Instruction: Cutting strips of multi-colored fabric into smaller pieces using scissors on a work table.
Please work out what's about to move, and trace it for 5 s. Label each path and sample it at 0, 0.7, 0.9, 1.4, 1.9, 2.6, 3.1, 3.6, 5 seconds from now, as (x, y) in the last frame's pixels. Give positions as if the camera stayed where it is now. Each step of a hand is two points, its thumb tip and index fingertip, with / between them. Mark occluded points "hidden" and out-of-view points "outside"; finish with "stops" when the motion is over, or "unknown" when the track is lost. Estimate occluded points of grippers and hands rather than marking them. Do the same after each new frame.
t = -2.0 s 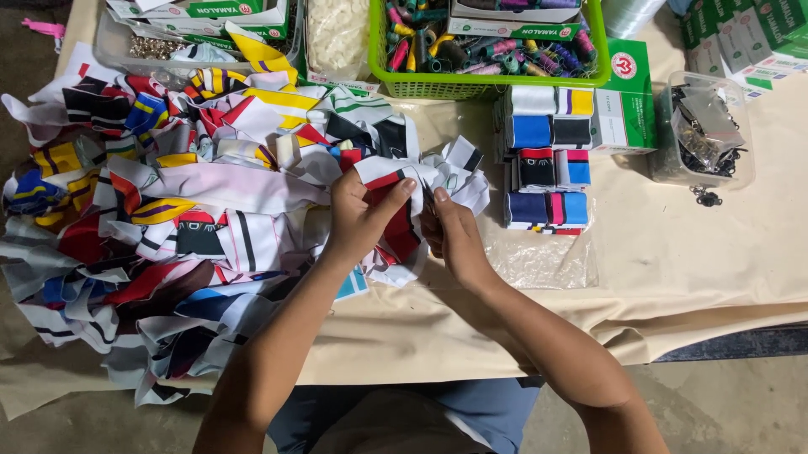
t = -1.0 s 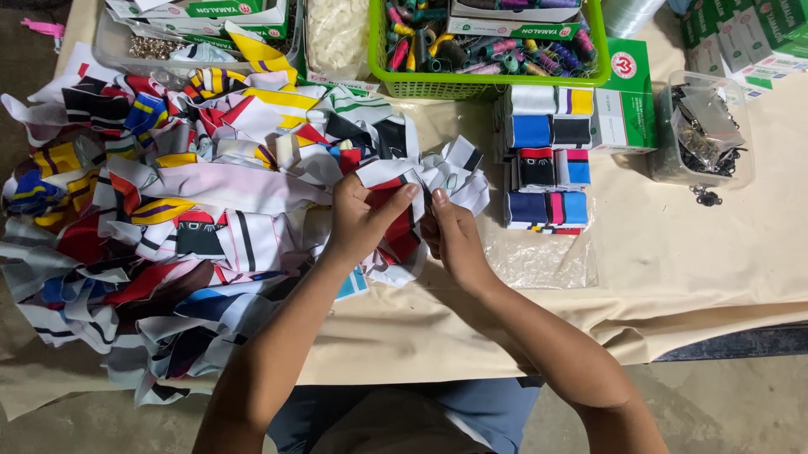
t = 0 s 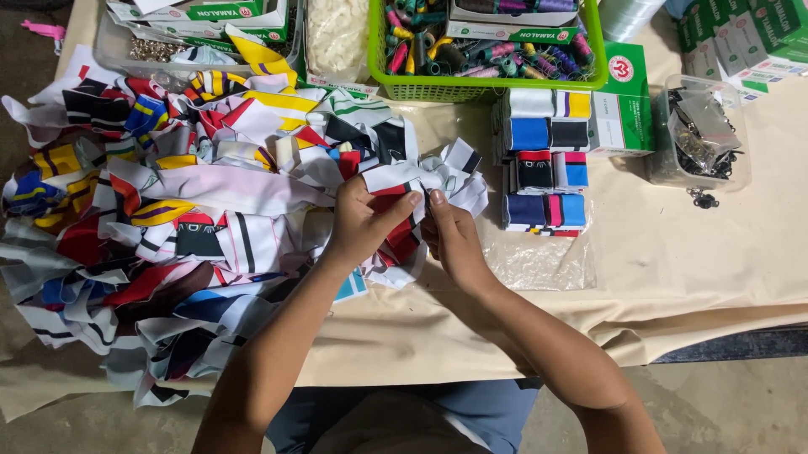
red, white and black fabric strip: (399, 222) (399, 222) (400, 219) (402, 220) (404, 220) (402, 220) (403, 221) (394, 208) (407, 186)
black thread snips: (427, 202) (429, 202) (427, 202) (431, 202) (429, 202) (430, 197) (429, 200) (467, 176) (478, 181)
left hand: (425, 198)/(415, 181) (421, 198)/(414, 179) (407, 188)/(408, 199) (405, 183)/(411, 192) (410, 182)/(415, 186) (404, 179)/(409, 181) (411, 184)/(412, 186) (395, 164)/(395, 169) (420, 185)/(402, 155)
right hand: (435, 188)/(438, 234) (439, 189)/(435, 235) (437, 190)/(429, 234) (439, 187)/(435, 233) (438, 189)/(438, 236) (442, 188)/(434, 235) (439, 188)/(437, 235) (465, 176)/(444, 198) (449, 177)/(443, 191)

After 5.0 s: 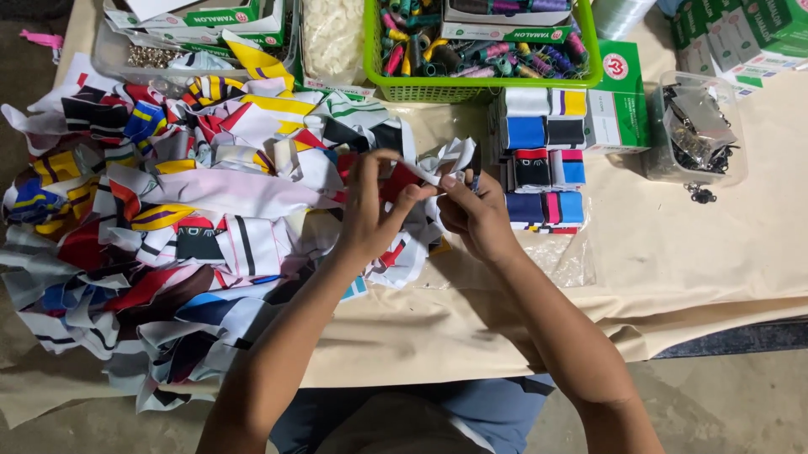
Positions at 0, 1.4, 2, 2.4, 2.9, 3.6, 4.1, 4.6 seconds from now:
red, white and black fabric strip: (404, 187) (379, 210) (407, 208) (410, 213) (401, 215) (391, 214) stops
black thread snips: (475, 180) (436, 179) (436, 177) (446, 172) (455, 161) (447, 160) (450, 179) (444, 183)
left hand: (417, 185)/(399, 156) (381, 176)/(378, 157) (407, 185)/(411, 171) (425, 207)/(424, 202) (417, 203)/(421, 190) (403, 196)/(410, 152) (407, 204)/(413, 148) (402, 212)/(422, 168)
right hand: (446, 177)/(441, 191) (428, 182)/(437, 191) (419, 195)/(426, 197) (427, 189)/(433, 197) (438, 175)/(444, 189) (456, 157)/(442, 180) (449, 167)/(459, 202) (445, 175)/(445, 194)

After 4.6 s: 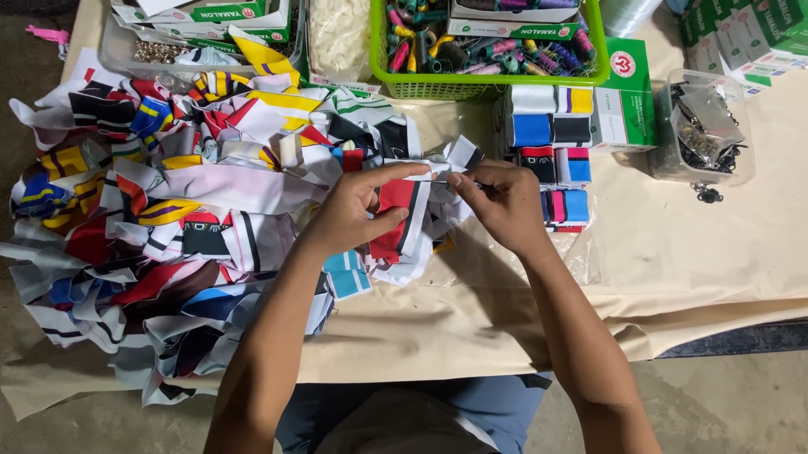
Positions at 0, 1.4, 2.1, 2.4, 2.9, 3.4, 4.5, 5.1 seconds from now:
black thread snips: (449, 180) (446, 182) (462, 176) (456, 176) (462, 163) (460, 168) (450, 181) (457, 176)
left hand: (407, 209)/(428, 165) (403, 201)/(421, 168) (393, 199)/(408, 161) (410, 209)/(431, 172) (427, 214)/(422, 217) (423, 196)/(423, 203) (422, 194)/(421, 160) (424, 193)/(423, 174)
right hand: (451, 172)/(451, 191) (446, 175)/(448, 190) (462, 157)/(459, 186) (434, 189)/(446, 203) (443, 176)/(451, 192) (439, 173)/(445, 188) (426, 195)/(442, 215) (433, 192)/(446, 207)

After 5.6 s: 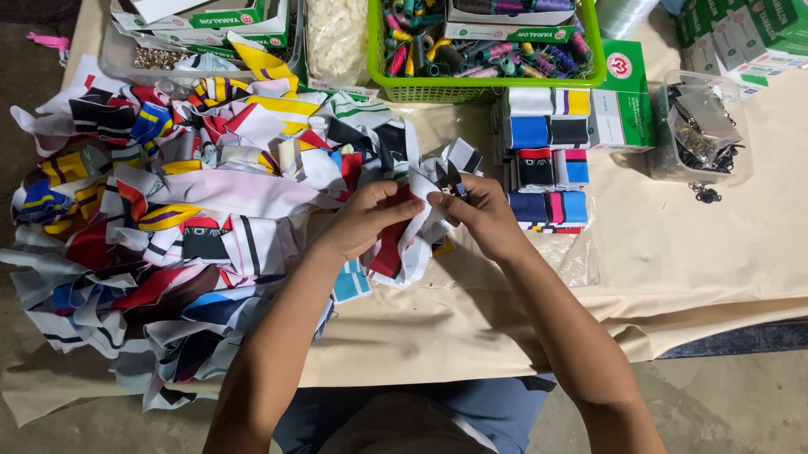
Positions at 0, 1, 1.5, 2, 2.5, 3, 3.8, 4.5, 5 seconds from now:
red, white and black fabric strip: (401, 224) (385, 198) (387, 196) (387, 198) (387, 198) (385, 198) (395, 202) stops
black thread snips: (452, 183) (421, 196) (424, 194) stops
left hand: (428, 205)/(424, 206) (385, 172)/(387, 171) (398, 180)/(396, 181) (401, 182)/(400, 182) (403, 178)/(401, 188) (392, 181)/(388, 191) (412, 191)/(412, 181) (403, 184)/(410, 167) (399, 182)/(410, 166)
right hand: (431, 198)/(445, 211) (427, 180)/(429, 223) (430, 182)/(418, 219) (431, 184)/(421, 220) (430, 184)/(428, 222) stops

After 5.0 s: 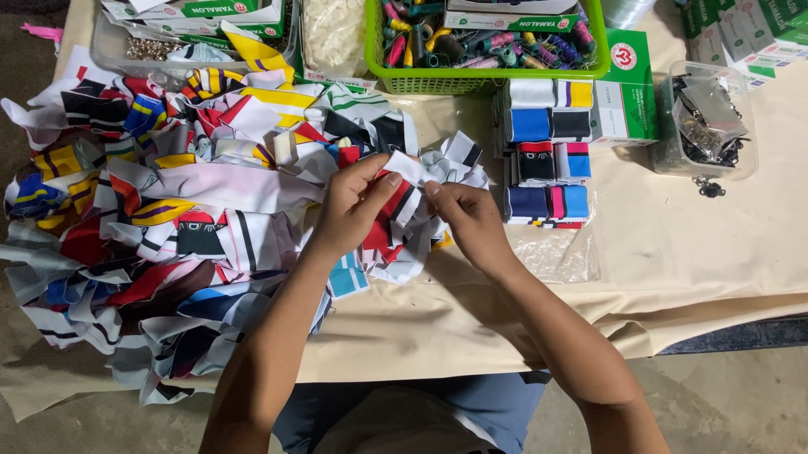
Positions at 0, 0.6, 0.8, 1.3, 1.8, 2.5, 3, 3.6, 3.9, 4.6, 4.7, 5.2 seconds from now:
red, white and black fabric strip: (396, 199) (397, 199) (397, 199) (397, 201) (398, 201) (402, 215) (408, 195) (392, 220) (394, 214) (395, 203) (392, 200) (376, 190)
black thread snips: (425, 188) (424, 187) (423, 188) (425, 189) (424, 189) (455, 182) (486, 168) (446, 197) (447, 191) (446, 172) (438, 159) (424, 186)
left hand: (397, 177)/(408, 161) (394, 176)/(403, 165) (398, 177)/(407, 167) (400, 178)/(411, 158) (397, 177)/(416, 162) (416, 192)/(428, 163) (402, 212)/(409, 209) (421, 204)/(428, 183) (433, 207)/(424, 207) (416, 198)/(407, 213) (410, 187)/(402, 203) (389, 165)/(387, 175)
right hand: (426, 179)/(426, 220) (425, 179)/(432, 224) (422, 180)/(431, 225) (426, 180)/(430, 223) (426, 181)/(435, 223) (419, 193)/(437, 209) (452, 169)/(464, 178) (411, 209)/(431, 220) (419, 205)/(427, 211) (428, 180)/(429, 180) (447, 168)/(439, 176) (434, 175)/(423, 213)

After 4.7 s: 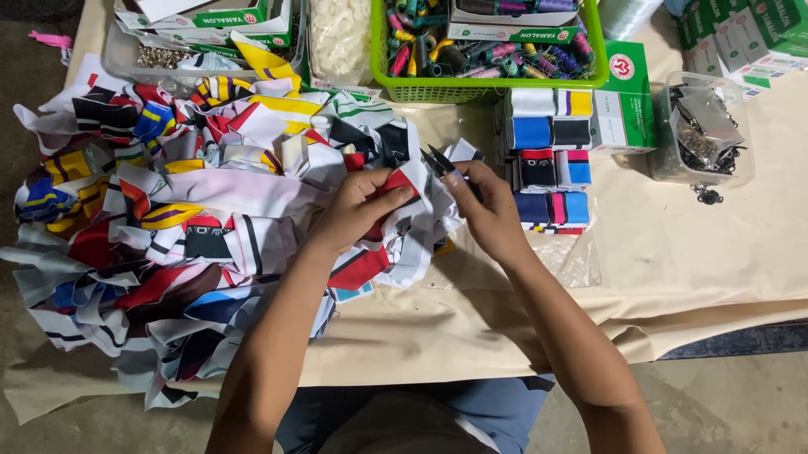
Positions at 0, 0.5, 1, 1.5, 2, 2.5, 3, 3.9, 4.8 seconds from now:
red, white and black fabric strip: (396, 204) (380, 195) (386, 197) (400, 200) stops
black thread snips: (442, 165) (428, 192) stops
left hand: (414, 192)/(407, 208) (394, 170)/(392, 180) (399, 181)/(398, 189) (409, 187)/(402, 206) (410, 186)/(408, 202) (411, 187)/(412, 195) (413, 189)/(414, 195) (415, 193)/(420, 193) (411, 191)/(418, 188)
right hand: (450, 174)/(442, 182) (438, 181)/(427, 218) (433, 177)/(431, 223) (433, 180)/(426, 217) stops

